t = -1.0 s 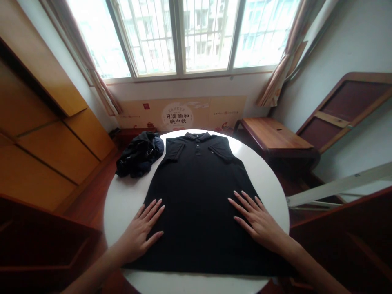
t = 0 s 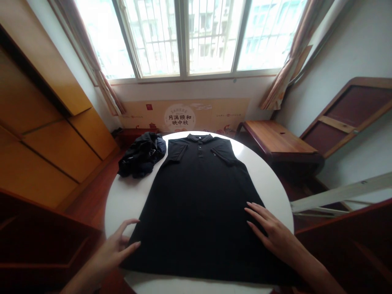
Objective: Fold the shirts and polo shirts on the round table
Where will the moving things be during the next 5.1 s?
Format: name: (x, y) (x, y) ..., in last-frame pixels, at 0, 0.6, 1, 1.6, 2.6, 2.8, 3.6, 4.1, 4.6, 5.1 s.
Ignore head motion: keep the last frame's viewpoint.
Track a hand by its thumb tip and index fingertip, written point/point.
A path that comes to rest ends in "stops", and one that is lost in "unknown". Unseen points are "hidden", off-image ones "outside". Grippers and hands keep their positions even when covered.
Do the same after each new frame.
black polo shirt: (202, 203) (202, 203) (202, 203) (203, 195) (192, 191) (181, 194) (177, 199) (172, 196) (173, 202) (174, 203)
left hand: (141, 239)/(139, 222) (141, 240)/(139, 220) (140, 236)/(138, 224) (261, 246)/(280, 248) (218, 232)/(223, 227) (172, 250)/(175, 229) unknown
right hand: (250, 223)/(244, 209) (255, 227)/(247, 211) (269, 213)/(266, 207) (230, 142)/(232, 143) (216, 134)/(212, 132) (193, 129)/(191, 128) (177, 134)/(175, 132) (184, 197)/(178, 188) (200, 246)/(192, 243) (197, 260)/(189, 258)

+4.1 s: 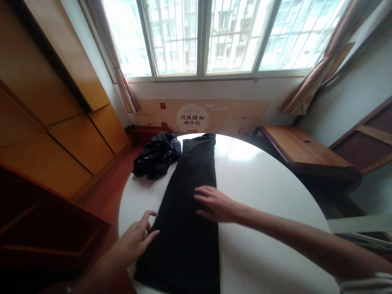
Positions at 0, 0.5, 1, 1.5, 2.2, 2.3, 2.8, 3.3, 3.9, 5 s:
black polo shirt: (189, 204) (189, 211) (191, 212) (198, 216) (199, 218) (199, 218) (196, 218) (194, 202) stops
left hand: (154, 228)/(157, 215) (145, 234)/(164, 241) (139, 256)/(155, 262) outside/(177, 277) (152, 279)/(166, 284) (156, 258)/(175, 268) (153, 273)/(168, 276) (191, 160)/(196, 156) (195, 160)/(194, 154) (202, 169)/(203, 161)
right hand: (201, 207)/(195, 196) (221, 270)/(211, 263) (219, 286)/(209, 281) (251, 282)/(235, 272) outside outside outside unknown

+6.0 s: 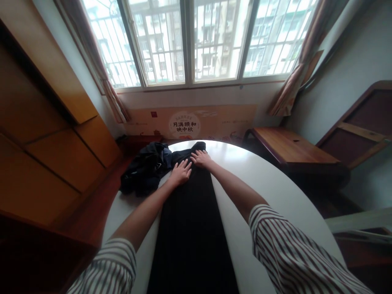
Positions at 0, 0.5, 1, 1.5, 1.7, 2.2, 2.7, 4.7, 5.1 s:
black polo shirt: (190, 214) (190, 214) (190, 214) (190, 214) (190, 214) (189, 229) (188, 218) (204, 261) (196, 206)
left hand: (191, 170)/(191, 163) (187, 161)/(184, 155) (208, 189)/(210, 177) (192, 250)/(201, 238) outside outside (149, 280)/(154, 286) unknown
right hand: (191, 158)/(192, 153) (193, 192)/(191, 178) outside/(180, 258) outside unknown

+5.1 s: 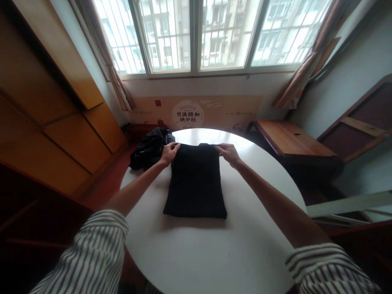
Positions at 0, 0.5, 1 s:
left hand: (181, 143)/(180, 145) (186, 149)/(188, 145) (191, 158)/(187, 151)
right hand: (213, 145)/(214, 152) (202, 144)/(200, 143) (198, 146)/(201, 143)

